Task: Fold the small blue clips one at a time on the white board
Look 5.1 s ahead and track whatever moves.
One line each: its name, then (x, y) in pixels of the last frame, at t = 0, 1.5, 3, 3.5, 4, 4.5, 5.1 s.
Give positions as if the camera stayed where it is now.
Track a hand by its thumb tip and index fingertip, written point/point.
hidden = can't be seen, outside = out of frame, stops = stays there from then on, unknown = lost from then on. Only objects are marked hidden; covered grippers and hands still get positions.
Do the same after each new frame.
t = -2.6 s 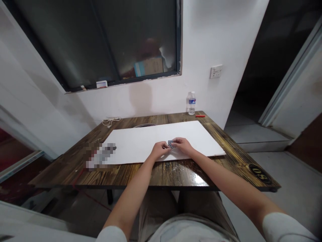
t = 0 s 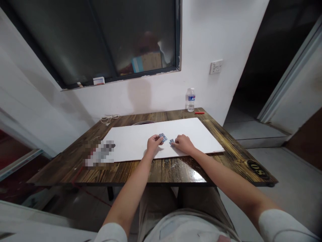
small blue patterned clip: (172, 142) (172, 144) (172, 144) (172, 144) (170, 145) (180, 141) (191, 135)
left hand: (165, 137)/(162, 138) (169, 140)/(165, 141) (170, 142)/(166, 142) (167, 139)/(165, 139) (166, 137)/(163, 138) (166, 138)/(163, 139) (170, 142)/(167, 143)
right hand: (171, 143)/(176, 146) (169, 140)/(173, 142) (168, 142)/(173, 143) (173, 140)/(175, 143) (171, 147)/(168, 148) unknown

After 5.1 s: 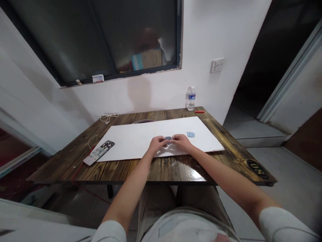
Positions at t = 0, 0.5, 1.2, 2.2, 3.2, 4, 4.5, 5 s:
left hand: (170, 141)/(167, 142) (165, 136)/(162, 138) (168, 139)/(164, 140) stops

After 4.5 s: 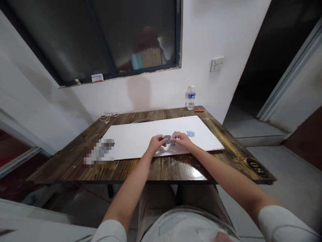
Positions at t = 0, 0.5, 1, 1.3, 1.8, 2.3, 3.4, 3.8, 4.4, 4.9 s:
small blue patterned clip: (173, 143) (173, 143) (173, 143) (173, 143) (173, 143) (173, 143) (180, 135) (181, 132) stops
right hand: (169, 139)/(172, 142) (171, 136)/(173, 140) (173, 142)/(177, 144) (169, 140)/(173, 140) (169, 141)/(173, 142) (172, 141)/(176, 143) (175, 136)/(174, 135) (169, 141)/(172, 142) (169, 139)/(174, 142) (170, 140)/(174, 140)

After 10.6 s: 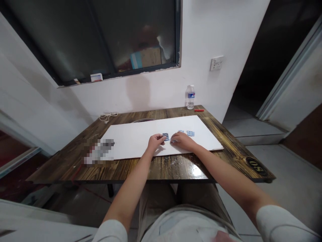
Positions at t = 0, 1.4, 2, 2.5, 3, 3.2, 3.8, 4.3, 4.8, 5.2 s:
small blue patterned clip: (173, 142) (173, 133) stops
right hand: (172, 144)/(170, 143) (170, 136)/(173, 139) (170, 144)/(174, 144) (168, 140)/(172, 140) (169, 139)/(174, 142) (170, 144)/(174, 145) (168, 140)/(172, 140) (171, 137)/(173, 139) (170, 140)/(173, 140) (169, 139)/(172, 141)

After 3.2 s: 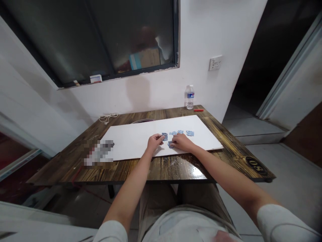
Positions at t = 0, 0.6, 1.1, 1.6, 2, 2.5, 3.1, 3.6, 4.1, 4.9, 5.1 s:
right hand: (169, 145)/(174, 145) (168, 140)/(172, 141) (171, 137)/(173, 140) (169, 140)/(173, 140) (168, 139)/(172, 141) (171, 136)/(174, 139) (169, 143)/(175, 144) (168, 140)/(173, 141) stops

